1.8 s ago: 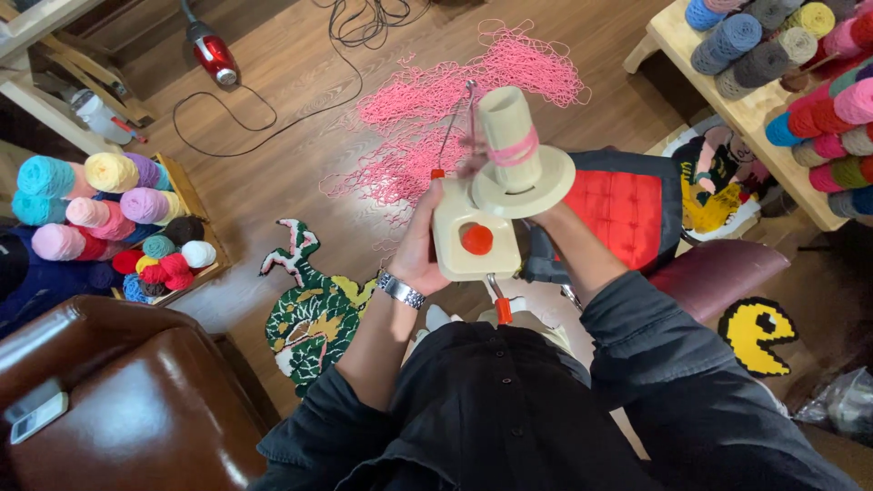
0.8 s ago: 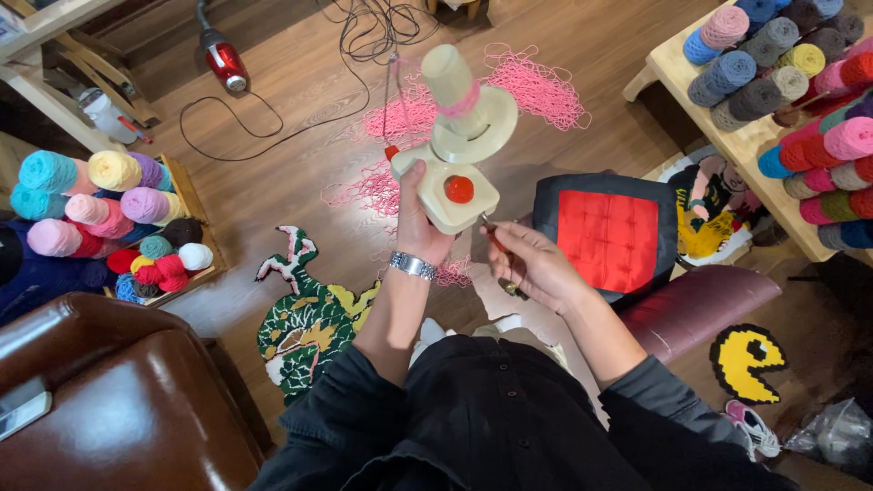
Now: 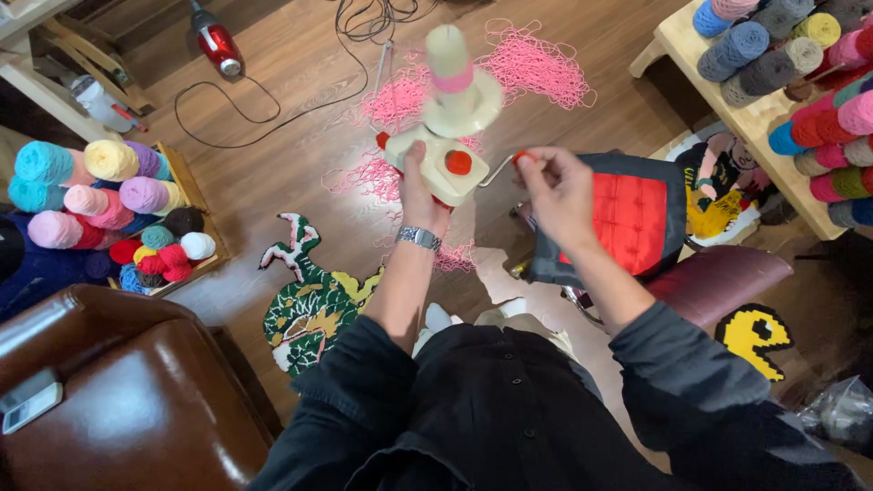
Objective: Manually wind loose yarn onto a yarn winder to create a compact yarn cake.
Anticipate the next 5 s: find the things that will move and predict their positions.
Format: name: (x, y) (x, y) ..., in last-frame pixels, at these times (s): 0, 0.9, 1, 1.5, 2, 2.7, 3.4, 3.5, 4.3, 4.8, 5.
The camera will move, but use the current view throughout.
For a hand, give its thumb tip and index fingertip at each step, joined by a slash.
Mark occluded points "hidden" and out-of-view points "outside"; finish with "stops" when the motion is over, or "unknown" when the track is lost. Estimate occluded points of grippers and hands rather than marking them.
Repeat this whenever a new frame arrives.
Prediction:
left hand: (419, 138)/(424, 133) (416, 137)/(414, 134) (421, 141)/(418, 140) (419, 138)/(427, 134) (412, 138)/(424, 131) (431, 142)/(436, 139) (438, 144)/(437, 145) (439, 140)/(439, 141) (429, 142)/(431, 142) stops
right hand: (524, 159)/(526, 158) (469, 219)/(480, 215) (510, 179)/(520, 177) (507, 200)/(512, 195) (500, 217)/(504, 223) (531, 180)/(533, 175) (503, 197)/(506, 202) (475, 238)/(475, 237) (522, 181)/(524, 177) (512, 191)/(519, 197) (511, 179)/(514, 182)

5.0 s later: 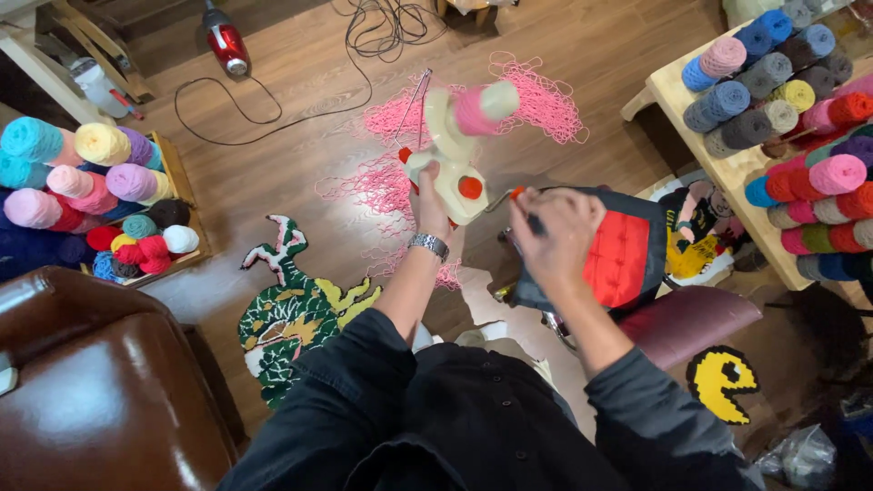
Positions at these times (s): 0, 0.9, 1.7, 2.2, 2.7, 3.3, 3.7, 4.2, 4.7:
cream hand-crank yarn winder: (454, 168) (461, 161) (459, 167) (468, 169) (466, 172) (472, 172) (466, 167) stops
left hand: (437, 164)/(438, 162) (438, 153)/(442, 151) (441, 161)/(438, 160) (449, 164)/(445, 165) (453, 163)/(445, 165) (456, 168)/(448, 167) (454, 159)/(449, 159) stops
right hand: (515, 203)/(518, 207) (512, 234)/(517, 231) (533, 197)/(536, 203) (540, 204)/(542, 201) (537, 208)/(540, 211) (540, 205)/(547, 198) (490, 253)/(496, 249) (470, 256)/(477, 256) (496, 225)/(505, 231)

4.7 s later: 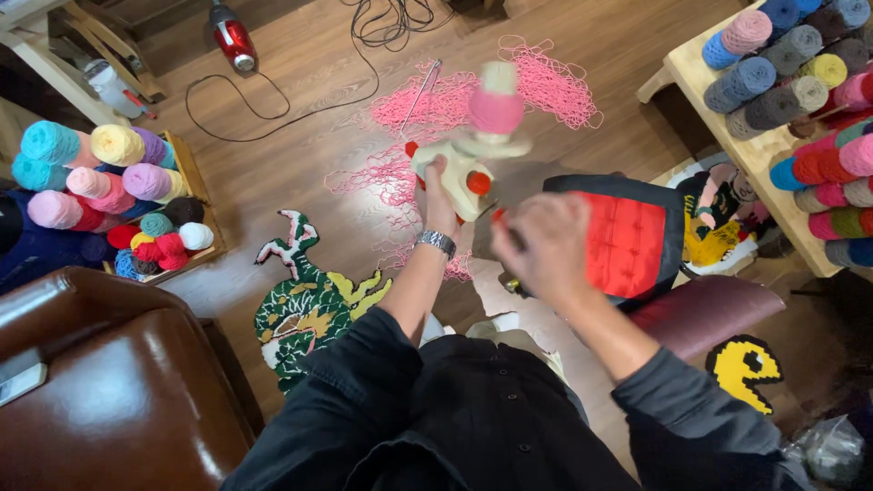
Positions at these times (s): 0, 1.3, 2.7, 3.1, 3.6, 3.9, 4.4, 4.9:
left hand: (449, 155)/(446, 157) (454, 148)/(457, 148) (442, 158)/(442, 155) (443, 149)/(444, 147) (448, 150)/(444, 146) (450, 155)/(447, 152) (444, 146)/(445, 144) (434, 146)/(434, 143)
right hand: (498, 222)/(506, 228) (482, 248)/(486, 247) (507, 226)/(517, 225) (469, 250)/(477, 248) (510, 219)/(516, 220) (505, 236)/(515, 231) (466, 249)/(475, 249) (495, 209)/(505, 221)

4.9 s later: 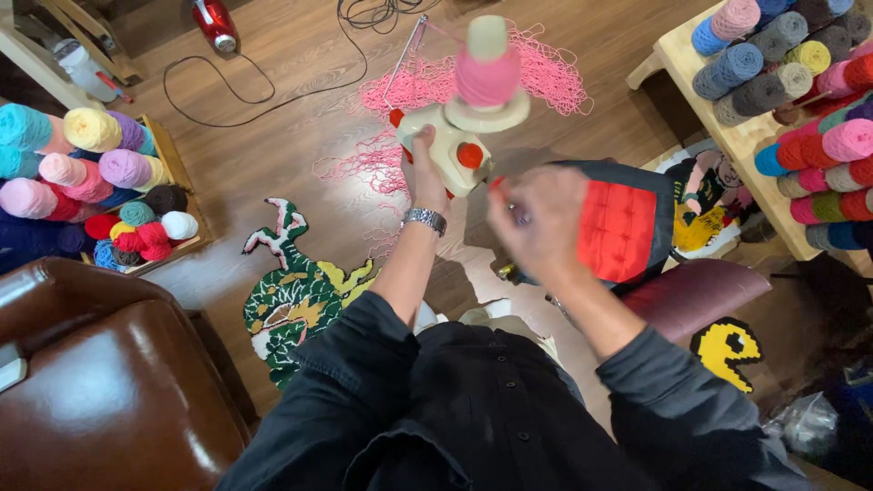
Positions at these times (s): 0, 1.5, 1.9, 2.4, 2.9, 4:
cream hand-crank yarn winder: (457, 135) (454, 139) (451, 140) (449, 138) (464, 148) (486, 146)
left hand: (431, 125)/(429, 123) (433, 130)/(435, 132) (431, 132)/(429, 131) (429, 131)/(426, 129) (441, 145)/(438, 144) (480, 142)/(459, 136)
right hand: (495, 190)/(506, 202) (487, 213)/(496, 213) (466, 221)/(478, 229) (520, 180)/(529, 181) (534, 182)/(542, 182) (540, 195)/(549, 192)

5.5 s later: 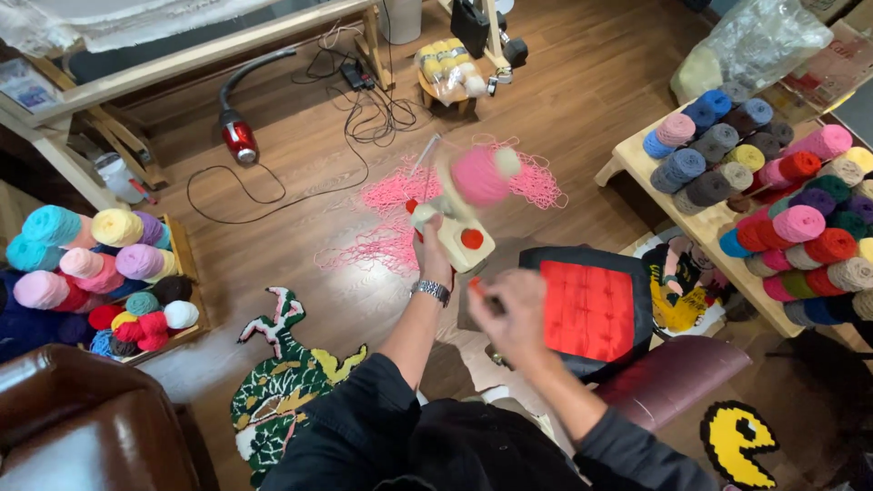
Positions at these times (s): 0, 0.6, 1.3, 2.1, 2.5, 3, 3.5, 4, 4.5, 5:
cream hand-crank yarn winder: (458, 218) (446, 223) (453, 227) (445, 227) (447, 236) (447, 224) (444, 230) (447, 235) (455, 239) (448, 235)
left hand: (444, 214)/(440, 212) (430, 216)/(427, 213) (440, 218)/(434, 215) (429, 222)/(426, 220) (432, 230)/(426, 227) (427, 218)/(429, 216) (424, 224)/(424, 222) (424, 231)/(425, 230) (439, 232)/(435, 232) (431, 227)/(427, 224)
right hand: (472, 292)/(484, 299) (457, 307)/(465, 307) (458, 305)/(469, 306) (502, 257)/(514, 259) (457, 316)/(467, 312) (454, 309)/(468, 307) (491, 273)/(504, 275) (508, 265)/(519, 264) (497, 288)/(505, 284) (467, 305)/(475, 299)

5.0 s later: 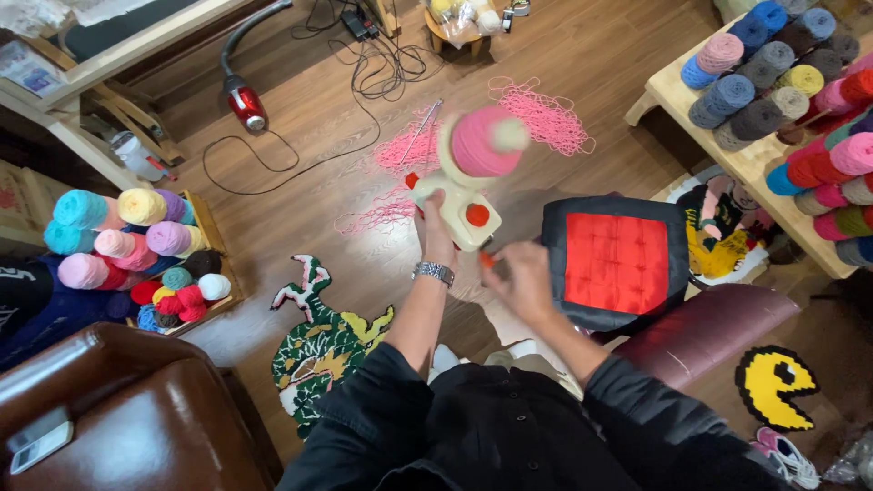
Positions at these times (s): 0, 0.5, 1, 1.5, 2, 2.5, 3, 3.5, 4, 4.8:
cream hand-crank yarn winder: (462, 195) (461, 191) (466, 189) (469, 191) (471, 192) (478, 195) (471, 188) (478, 192) stops
left hand: (444, 188)/(440, 185) (441, 186)/(439, 182) (447, 182)/(441, 178) (449, 189)/(447, 185) (452, 186)/(445, 185) (456, 191)/(450, 188) (453, 185)/(445, 182) (457, 190)/(449, 187) (468, 186)/(461, 186) (465, 183)/(460, 182)
right hand: (486, 268)/(494, 261) (464, 282)/(479, 279) (498, 248)/(515, 251) (535, 224)/(543, 226) (533, 228)/(541, 229) (501, 265)/(511, 266) (479, 275)/(489, 275) (523, 244)/(532, 248) (549, 222)/(560, 224) (523, 243)/(533, 248)

